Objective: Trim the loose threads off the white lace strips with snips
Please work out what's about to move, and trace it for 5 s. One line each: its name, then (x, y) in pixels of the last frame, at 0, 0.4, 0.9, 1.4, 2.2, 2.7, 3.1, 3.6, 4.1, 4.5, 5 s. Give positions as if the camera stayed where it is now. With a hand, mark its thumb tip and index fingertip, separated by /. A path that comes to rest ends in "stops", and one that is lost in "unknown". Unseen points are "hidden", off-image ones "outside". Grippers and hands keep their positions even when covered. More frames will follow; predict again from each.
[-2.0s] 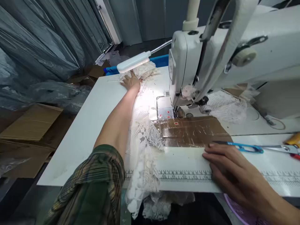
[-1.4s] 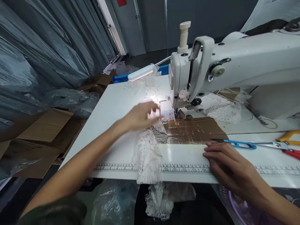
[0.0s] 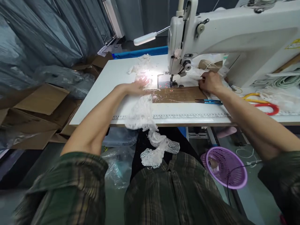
long chain of white lace strips: (143, 108) (145, 104) (146, 104) (147, 100) (149, 93) stops
bunch of white lace pieces: (197, 75) (216, 72) (211, 136) (181, 161) (147, 158) (153, 152) (160, 162) (161, 159) (153, 162) (155, 162) (152, 162)
blue thread snips: (210, 101) (210, 101) (210, 101) (210, 101) (210, 101) (210, 101) (210, 101) (210, 101) (210, 101) (201, 102) (160, 151)
left hand: (151, 94)/(149, 83) (153, 70)/(141, 60) (156, 126)/(145, 131) unknown
right hand: (199, 79)/(202, 81) (224, 65)/(215, 70) (212, 125)/(207, 130) (186, 156)/(181, 161) (158, 151)/(151, 142) (159, 142)/(157, 140) (167, 161)/(170, 159) (167, 156)/(169, 155) (201, 106)/(199, 103) (198, 105)/(201, 110) (157, 148)/(163, 158)

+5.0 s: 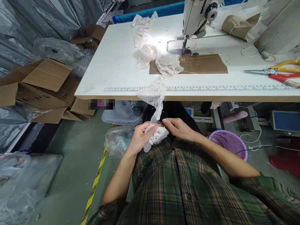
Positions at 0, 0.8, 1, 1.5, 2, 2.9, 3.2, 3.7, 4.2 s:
bunch of white lace pieces: (156, 135) (156, 133) (156, 134) (154, 133) (155, 135) (160, 139) (159, 139) (159, 138) (153, 137)
blue thread snips: (164, 124) (176, 114) (171, 111) (170, 109) (184, 121) (179, 134) (168, 128) (167, 130) (163, 133)
left hand: (160, 127)/(161, 126) (161, 126)/(162, 127) (160, 126)/(162, 126) (157, 124)/(159, 123) (162, 130)/(164, 127) (161, 135)/(160, 134) (160, 135)/(160, 132) (161, 134)/(162, 133) (162, 136)/(160, 139)
right hand: (162, 120)/(167, 132) (165, 116)/(171, 120) (163, 109)/(166, 108) (158, 108)/(161, 108) (176, 119)/(174, 119) (170, 136)/(165, 132) (168, 121)/(167, 135) (165, 126)/(167, 136) (162, 132)/(168, 139)

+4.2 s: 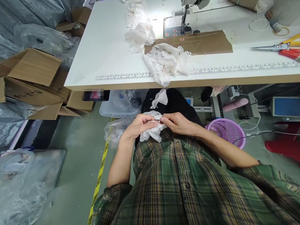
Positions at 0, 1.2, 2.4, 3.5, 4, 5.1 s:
bunch of white lace pieces: (152, 127) (156, 123) (159, 130) (153, 125) (156, 128) (154, 121)
blue thread snips: (161, 122) (190, 98) (169, 120) (171, 118) (173, 123) (173, 107)
left hand: (160, 126)/(159, 128) (151, 124)/(151, 123) (157, 130)/(153, 129) (154, 121)/(147, 120) (155, 127)/(149, 120) (161, 111)/(159, 112)
right hand: (160, 121)/(167, 128) (180, 102)/(178, 103) (160, 127)/(157, 128) (162, 122)/(164, 121) (163, 129)/(166, 130) (161, 106)/(161, 108)

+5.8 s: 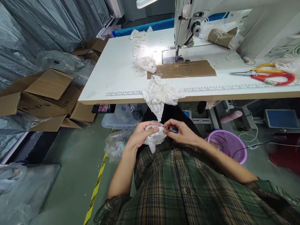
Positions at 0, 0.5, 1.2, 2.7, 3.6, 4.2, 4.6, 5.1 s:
blue thread snips: (172, 131) (162, 124) (169, 122) (170, 120) (171, 122) (174, 126) (166, 128) (172, 115)
left hand: (161, 131)/(160, 127) (161, 129)/(160, 129) (161, 127)/(159, 128) (164, 131)/(162, 133) (165, 134)/(163, 133) (164, 131)/(163, 132) (164, 131)/(162, 133) (160, 127)/(159, 127)
right hand: (163, 132)/(164, 133) (160, 122)/(164, 131) (160, 129)/(164, 130) (161, 122)/(161, 127) (162, 125)/(163, 129) (173, 120)/(166, 131) (164, 128)/(168, 136) (162, 116)/(162, 115)

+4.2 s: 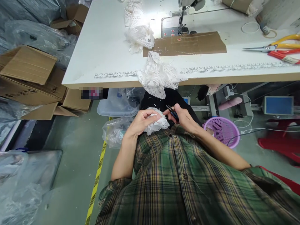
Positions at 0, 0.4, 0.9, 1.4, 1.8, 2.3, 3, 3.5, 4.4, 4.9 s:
long chain of white lace strips: (148, 55) (148, 55) (148, 54) (145, 48) stops
blue thread snips: (172, 113) (164, 115) (171, 100) (176, 117) (172, 116) (160, 109) (164, 112) (185, 97) (176, 107) (170, 106)
left hand: (162, 118)/(161, 119) (162, 118)/(159, 120) (157, 113)/(156, 114) (163, 110)/(163, 112) (161, 115)/(159, 115) (158, 115)/(160, 114) (158, 114)/(158, 116) (153, 122)/(151, 113) (161, 117)/(155, 119) (145, 109)/(146, 113)
right hand: (172, 106)/(164, 118) (161, 115)/(166, 123) (160, 102)/(160, 101) (166, 121)/(169, 122) (163, 117)/(165, 119) (157, 108)/(165, 117) (155, 115)/(159, 118) (179, 102)/(178, 104) (168, 118)/(168, 117) (162, 109)/(164, 111)

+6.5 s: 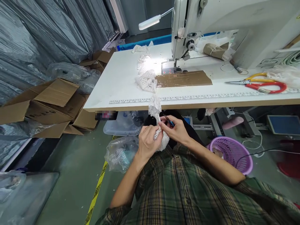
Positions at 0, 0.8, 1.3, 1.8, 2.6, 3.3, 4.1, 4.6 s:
bunch of white lace pieces: (160, 140) (155, 139) (153, 138) (153, 138) (153, 138) (151, 139) (155, 140) (154, 139)
blue thread snips: (169, 121) (168, 127) (166, 125) (156, 124) (157, 125) (166, 127) (159, 127) (160, 127)
left hand: (159, 132)/(160, 132) (151, 131)/(153, 132) (155, 130)/(153, 130) (152, 128)/(153, 127) (152, 127)/(152, 129) (149, 125)/(149, 122) (156, 130)/(156, 131) (154, 129)/(154, 131)
right hand: (158, 125)/(159, 122) (161, 131)/(158, 133) (159, 131)/(158, 133) (154, 121)/(162, 131) (156, 122)/(157, 130) (156, 129)/(157, 133) (157, 124)/(161, 135) (159, 126)/(161, 136)

